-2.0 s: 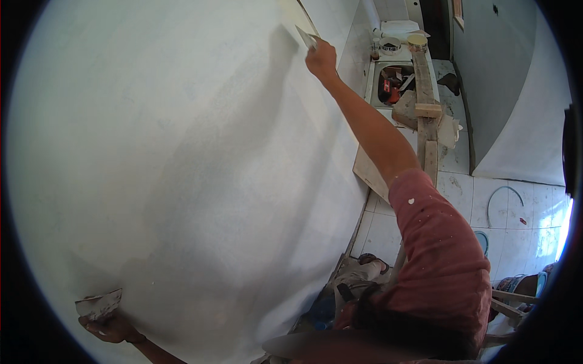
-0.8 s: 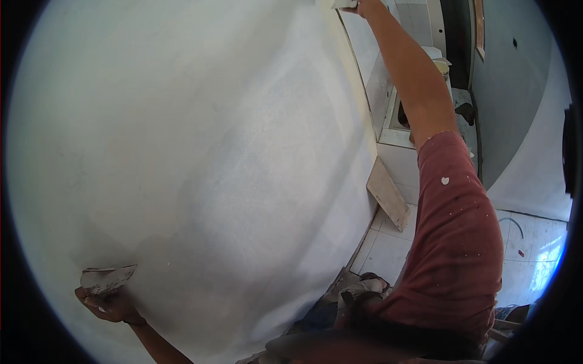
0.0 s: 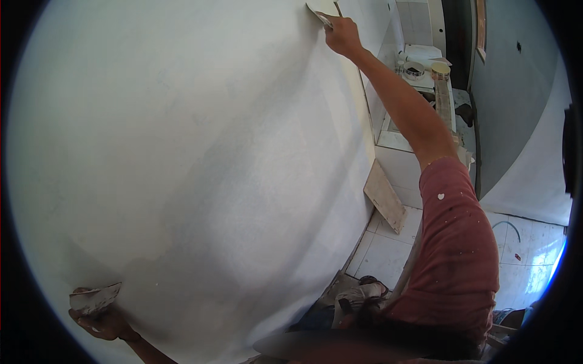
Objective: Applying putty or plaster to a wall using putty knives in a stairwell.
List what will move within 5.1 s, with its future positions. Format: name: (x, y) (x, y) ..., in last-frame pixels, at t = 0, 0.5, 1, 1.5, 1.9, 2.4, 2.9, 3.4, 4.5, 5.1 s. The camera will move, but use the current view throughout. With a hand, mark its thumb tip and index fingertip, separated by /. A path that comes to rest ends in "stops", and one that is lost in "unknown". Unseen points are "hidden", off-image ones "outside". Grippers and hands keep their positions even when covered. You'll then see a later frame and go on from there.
reddish putty scraper blade: (95, 299) (97, 297) (99, 297) (98, 285) (96, 289) (96, 292) (120, 306) (196, 348) (258, 346) (260, 353)
white-green putty scraper blade: (323, 11) (323, 4) outside outside outside (307, 29) (339, 100) outside (267, 360) (281, 319)
left hand: (79, 319)/(77, 301) (80, 320)/(77, 302) (81, 317)/(81, 300) (78, 308)/(85, 296) (77, 312)/(83, 299) (78, 313)/(81, 298) (95, 323)/(106, 318) (180, 361)/(190, 358) (268, 355)/(272, 357) (271, 361)/(262, 355)
right hand: (332, 25)/(322, 14) outside outside outside (306, 2)/outside (331, 37)/(305, 26) (338, 88)/(338, 87) outside (282, 345)/outside (283, 320)/(275, 318)

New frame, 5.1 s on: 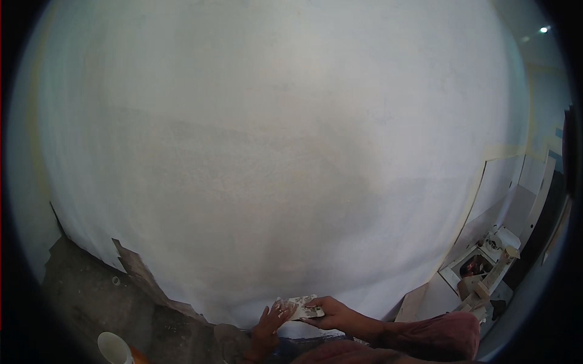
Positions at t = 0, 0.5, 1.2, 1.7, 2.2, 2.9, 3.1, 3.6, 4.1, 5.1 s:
reddish putty scraper blade: (281, 309) (285, 324) (294, 327) (289, 329) (289, 330) (288, 333) (283, 335) (287, 334) (273, 321) (274, 340)
white-green putty scraper blade: (305, 308) (354, 50) (278, 5) outside outside (195, 48) (216, 30) (248, 195) (295, 327) (306, 229)
left hand: (273, 324)/(285, 311) (280, 328)/(286, 318) (287, 331)/(293, 324) (284, 332)/(290, 325) unknown
right hand: (309, 308)/(300, 304) (358, 58)/(355, 50) (296, 23)/(293, 19) outside (336, 17)/(319, 4) (217, 63)/(217, 64) (234, 42)/(231, 39) (268, 201)/(266, 199) (299, 327)/(295, 326) (312, 243)/(315, 228)

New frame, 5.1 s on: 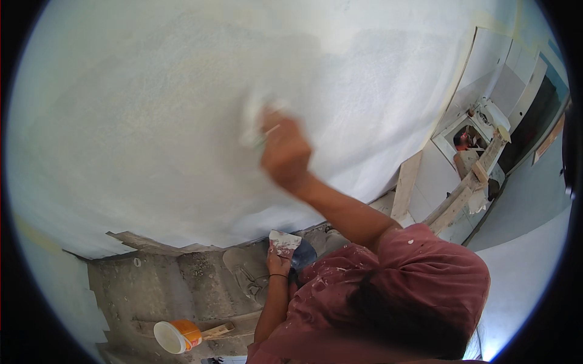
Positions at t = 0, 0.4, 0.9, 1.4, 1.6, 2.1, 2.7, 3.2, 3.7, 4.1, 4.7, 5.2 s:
reddish putty scraper blade: (284, 244) (281, 248) (281, 246) (274, 263) (274, 264) (249, 264) (279, 241) (296, 224) (283, 234) (283, 245) (236, 295) (223, 327)
white-green putty scraper blade: (260, 123) (353, 149) (272, 228) (298, 225) (278, 250) (289, 236) (306, 234) (322, 220) (327, 213) (341, 212) (258, 221) (260, 203)
left hand: (272, 246)/(272, 237) (269, 250)/(271, 243) (271, 249)/(272, 241) (260, 270)/(263, 260) (263, 269)/(269, 262) (243, 270)/(241, 256) (277, 259)/(282, 243) (291, 233)/(289, 213) (266, 242)/(277, 232) (270, 253)/(267, 238) (251, 305)/(240, 296) (239, 334)/(223, 331)
right hand: (274, 138)/(270, 118) (349, 148)/(347, 144) (290, 227)/(277, 217) (305, 229)/(301, 227) (303, 248)/(290, 243) (304, 248)/(291, 237) (316, 223)/(308, 225) (328, 213)/(325, 220) (331, 220)/(324, 215) (348, 219)/(342, 214) (260, 216)/(256, 219) (262, 197)/(260, 199)

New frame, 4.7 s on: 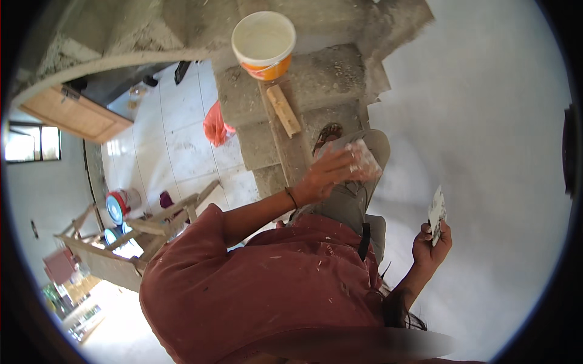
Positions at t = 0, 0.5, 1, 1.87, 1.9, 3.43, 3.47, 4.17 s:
reddish putty scraper blade: (356, 162) (306, 135) (259, 129) (210, 167) (210, 163) hidden hidden hidden
white-green putty scraper blade: (437, 214) (445, 210) (471, 231) (467, 247) (466, 248) (447, 168) (447, 168) (440, 173)
left hand: (338, 175)/(358, 171) (292, 153)/(303, 138) (256, 158)/(257, 135) (214, 177)/(208, 162) (213, 177)/(207, 161) unknown
right hand: (443, 220)/(440, 213) (451, 218)/(448, 211) (476, 246)/(481, 226) (467, 262)/(476, 243) (466, 264)/(475, 244) (445, 175)/(445, 166) (447, 174)/(446, 165) (446, 179)/(447, 173)

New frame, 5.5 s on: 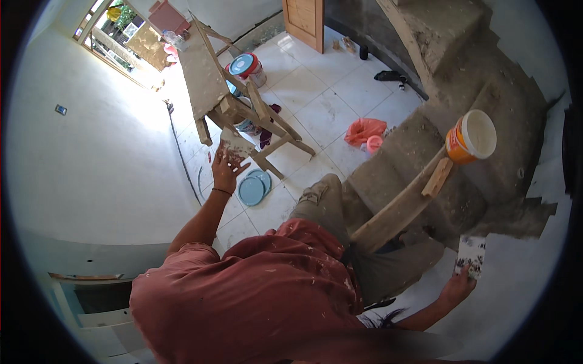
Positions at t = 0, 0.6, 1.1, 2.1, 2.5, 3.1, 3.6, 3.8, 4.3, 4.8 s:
reddish putty scraper blade: (235, 146) (231, 65) (245, 71) (239, 81) (238, 83) (244, 83) (262, 164) (254, 157) (275, 137) (400, 100)
white-green putty scraper blade: (471, 257) (515, 232) hidden (483, 229) (487, 191) (485, 146) (471, 142) (474, 144) (480, 152) (490, 137)
left hand: (225, 151)/(225, 141) (226, 80)/(226, 64) (234, 86)/(241, 71) (232, 85)/(238, 74) (230, 83)/(236, 74) (235, 87)/(241, 75) (262, 152)/(268, 144) (260, 151)/(264, 143) (270, 134)/(270, 130) (387, 86)/(396, 87)
right hand: (469, 268)/(473, 260) (516, 241)/(518, 232) unknown

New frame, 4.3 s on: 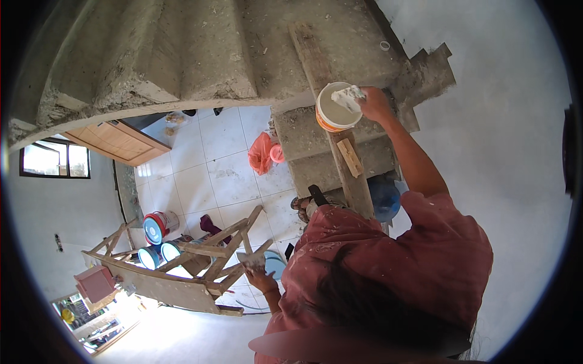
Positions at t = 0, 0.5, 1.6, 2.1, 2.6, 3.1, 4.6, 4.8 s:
reddish putty scraper blade: (252, 262) (276, 176) (213, 264) (244, 283) (287, 325) (290, 332) (313, 363) (314, 363)
white-green putty scraper blade: (349, 98) (350, 97) (237, 213) (200, 245) (261, 318) (274, 342) outside (281, 352)
left hand: (250, 267)/(243, 263) (260, 186)/(261, 170) (235, 268)/(212, 268) (267, 282)/(251, 285) (293, 328)/(285, 328) (294, 337)/(285, 334) outside/(307, 363) outside/(309, 363)
right hand: (358, 102)/(358, 97) (360, 103)/(357, 99) (237, 201)/(230, 201) (198, 241)/(197, 245) (257, 316)/(255, 318) (276, 339)/(275, 342) (303, 362)/outside (285, 350)/(281, 351)

